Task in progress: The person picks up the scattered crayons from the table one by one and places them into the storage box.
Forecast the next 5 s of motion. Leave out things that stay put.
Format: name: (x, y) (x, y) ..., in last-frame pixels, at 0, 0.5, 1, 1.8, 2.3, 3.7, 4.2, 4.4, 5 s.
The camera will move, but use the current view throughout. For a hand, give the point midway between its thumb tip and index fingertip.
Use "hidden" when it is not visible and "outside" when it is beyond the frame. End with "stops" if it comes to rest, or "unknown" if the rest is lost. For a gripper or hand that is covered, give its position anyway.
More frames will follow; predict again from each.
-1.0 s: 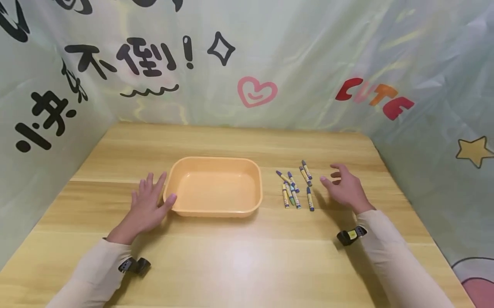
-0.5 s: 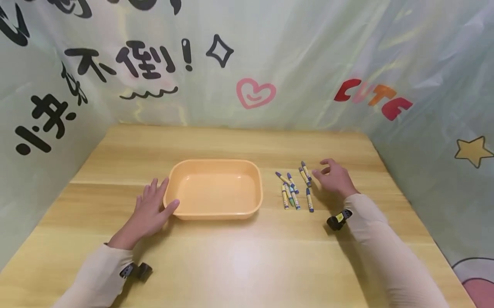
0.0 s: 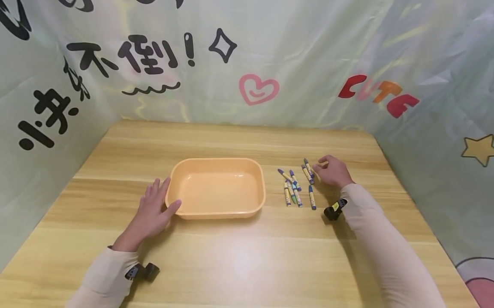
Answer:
gray-blue crayon with yellow wrapper: (310, 169) (309, 168) (310, 168) (312, 165) (307, 162) (270, 160) (257, 160) (253, 164) (238, 168)
right hand: (321, 166) (317, 168) (317, 169) (318, 165) (311, 161) (272, 158) (259, 159) (254, 162) (238, 167)

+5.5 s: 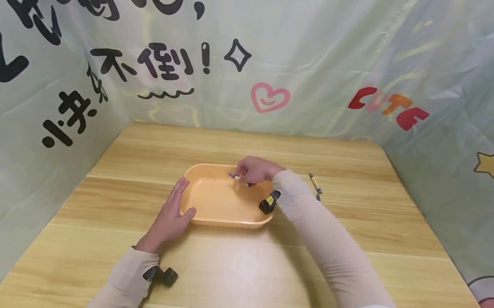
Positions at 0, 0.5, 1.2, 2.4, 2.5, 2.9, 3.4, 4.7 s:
gray-blue crayon with yellow wrapper: (240, 180) (240, 188) (237, 203) hidden hidden hidden hidden hidden
gray-blue crayon with yellow wrapper: (316, 183) (316, 183) (316, 183) (316, 183) (316, 183) (315, 183) (314, 179) (294, 169)
right hand: (241, 180) (244, 189) (247, 176) (317, 178) (317, 179) (318, 182) (317, 177) (295, 167)

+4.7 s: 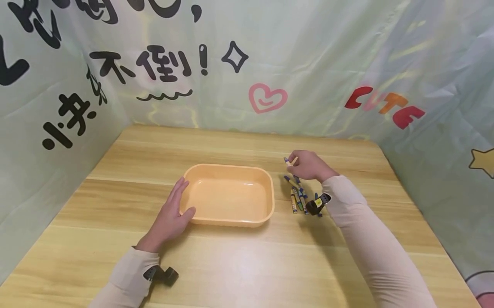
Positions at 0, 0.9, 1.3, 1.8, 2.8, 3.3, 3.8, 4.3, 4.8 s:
gray-blue crayon with yellow wrapper: (292, 169) (268, 165) (260, 168) (251, 173) (241, 185) (238, 188) (242, 185) stops
right hand: (293, 167) (270, 164) (261, 167) (252, 173) (243, 186) (241, 188) (247, 180) (267, 166) (294, 172)

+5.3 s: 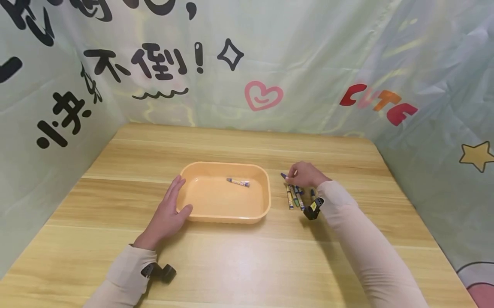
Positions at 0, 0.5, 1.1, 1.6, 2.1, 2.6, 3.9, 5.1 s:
blue crayon with yellow wrapper: (289, 180) (289, 180) (290, 175) (287, 170) (284, 168) (275, 166) (243, 171) (232, 184)
right hand: (292, 181) (294, 183) (294, 177) (291, 171) (287, 169) (278, 166) (246, 172) (234, 186)

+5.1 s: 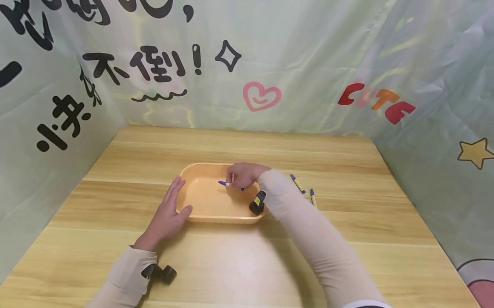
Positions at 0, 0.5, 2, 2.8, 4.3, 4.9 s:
blue crayon with yellow wrapper: (231, 185) (229, 197) stops
blue crayon with yellow wrapper: (298, 183) (298, 183) (298, 183) (298, 183) (283, 169) (269, 168)
right hand: (233, 187) (235, 185) (296, 173) (302, 181) (284, 167) (270, 166)

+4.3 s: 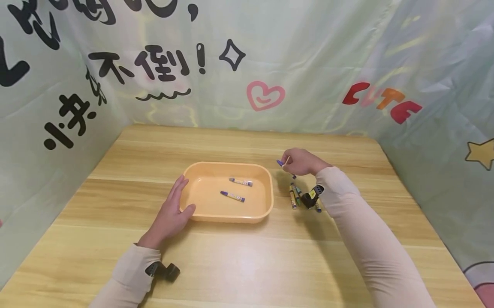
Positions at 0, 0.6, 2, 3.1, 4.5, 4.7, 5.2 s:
blue crayon with yellow wrapper: (286, 169) (272, 168) (244, 173) (237, 192) stops
right hand: (288, 167) (274, 165) (244, 171) (240, 182) (310, 185) (317, 191) (324, 197)

